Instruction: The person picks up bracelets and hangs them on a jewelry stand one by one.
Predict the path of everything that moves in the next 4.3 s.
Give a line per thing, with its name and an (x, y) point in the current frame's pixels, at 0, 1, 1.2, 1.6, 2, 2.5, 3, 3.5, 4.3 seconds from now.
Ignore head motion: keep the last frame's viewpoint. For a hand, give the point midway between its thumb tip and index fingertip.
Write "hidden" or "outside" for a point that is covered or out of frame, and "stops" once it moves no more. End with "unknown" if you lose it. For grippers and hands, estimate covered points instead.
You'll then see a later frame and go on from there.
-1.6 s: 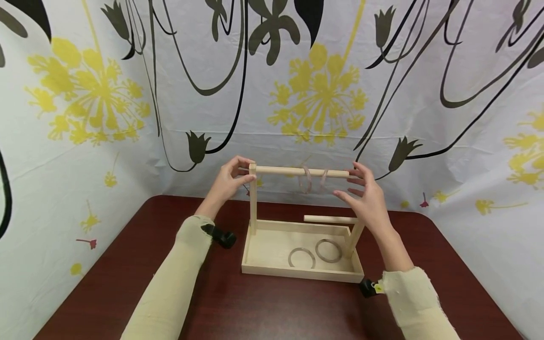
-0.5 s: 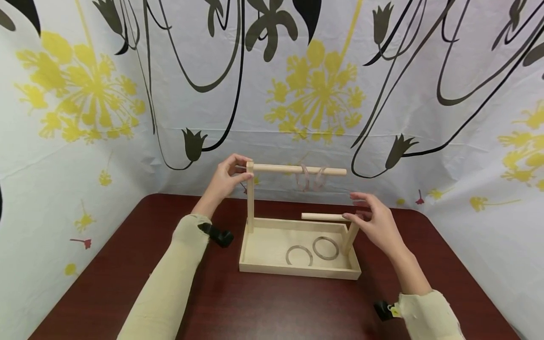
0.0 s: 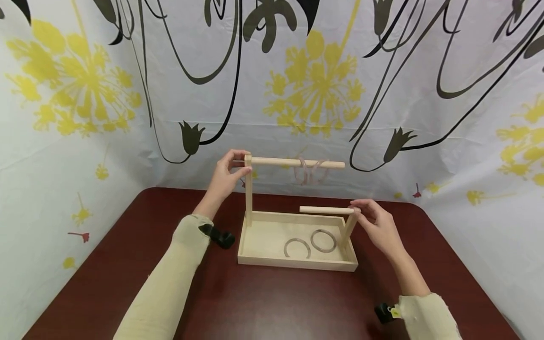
left hand: (256, 161) (265, 193) (272, 202) (281, 214) (290, 222) (296, 236) (298, 242) stops

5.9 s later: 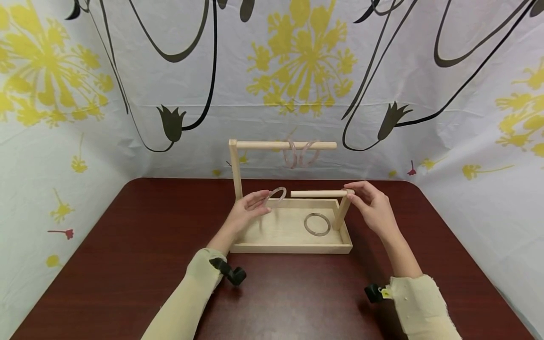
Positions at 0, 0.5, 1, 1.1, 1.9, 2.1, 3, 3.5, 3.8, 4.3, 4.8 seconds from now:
translucent grayish-pink bangle: (275, 197) (280, 194) (289, 192) (290, 192) (302, 194) (305, 194) (315, 196) (316, 198) (324, 200) stops
left hand: (274, 200) (278, 196) (286, 195) (287, 195) (299, 197) (302, 197) (312, 199) (313, 201) stops

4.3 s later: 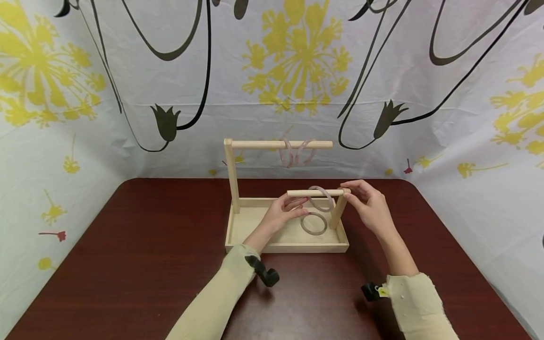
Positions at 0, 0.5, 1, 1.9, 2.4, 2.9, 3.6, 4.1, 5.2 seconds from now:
translucent grayish-brown bangle: (314, 224) (314, 224) (314, 224) (314, 224) (314, 224) (314, 224) (296, 219) (282, 210) (274, 196)
left hand: (310, 202) (309, 204) (309, 206) (315, 213) (316, 221) (317, 222) (299, 216) (285, 209) (273, 198)

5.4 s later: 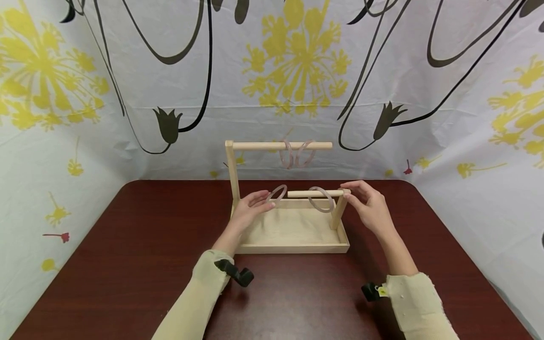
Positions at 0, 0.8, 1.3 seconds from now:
translucent grayish-brown bangle: (277, 195) (289, 195) (295, 196)
left hand: (275, 198) (287, 198) (293, 200)

